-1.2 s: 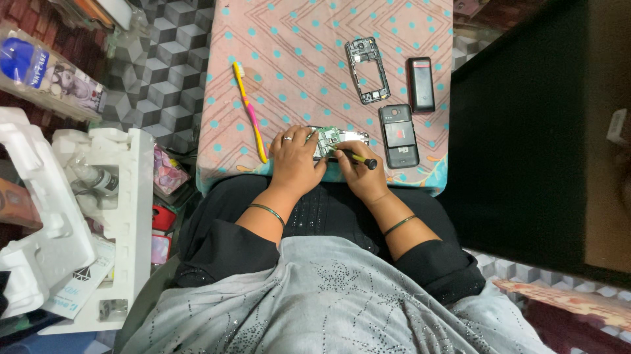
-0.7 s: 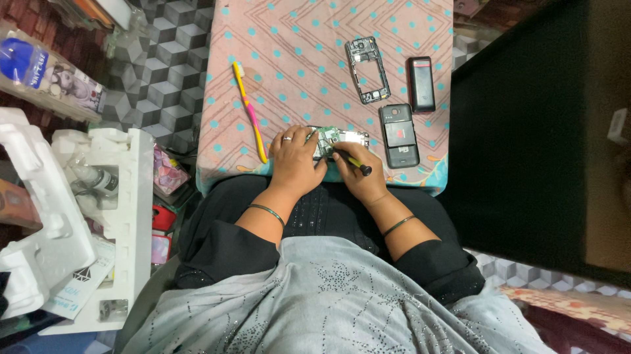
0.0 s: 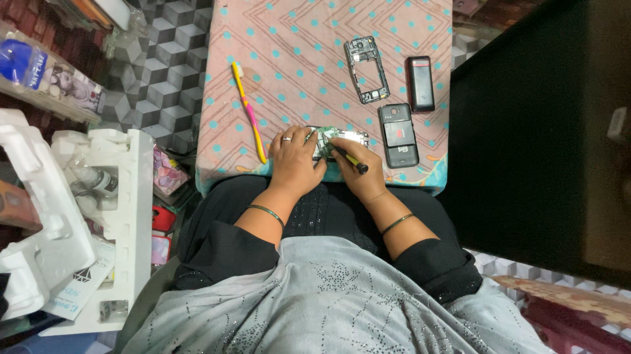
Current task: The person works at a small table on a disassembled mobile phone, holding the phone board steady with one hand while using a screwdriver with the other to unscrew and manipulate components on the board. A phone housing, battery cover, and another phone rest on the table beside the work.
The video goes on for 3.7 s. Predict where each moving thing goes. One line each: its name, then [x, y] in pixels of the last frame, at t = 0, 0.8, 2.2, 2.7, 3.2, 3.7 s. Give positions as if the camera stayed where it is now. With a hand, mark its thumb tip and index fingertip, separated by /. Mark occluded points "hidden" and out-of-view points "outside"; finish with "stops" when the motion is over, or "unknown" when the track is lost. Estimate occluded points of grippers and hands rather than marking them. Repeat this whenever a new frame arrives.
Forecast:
yellow-green screwdriver with black cap: [351, 159] [377, 145] [376, 144] [391, 140] stops
left hand: [323, 161]/[316, 134] [326, 161]/[318, 127] [300, 148]/[307, 127] [330, 170]/[313, 125] [325, 161]/[311, 117] [326, 161]/[315, 125]
right hand: [333, 153]/[335, 141] [355, 140]/[361, 135] [352, 140]/[354, 133] [367, 135]/[372, 129] stops

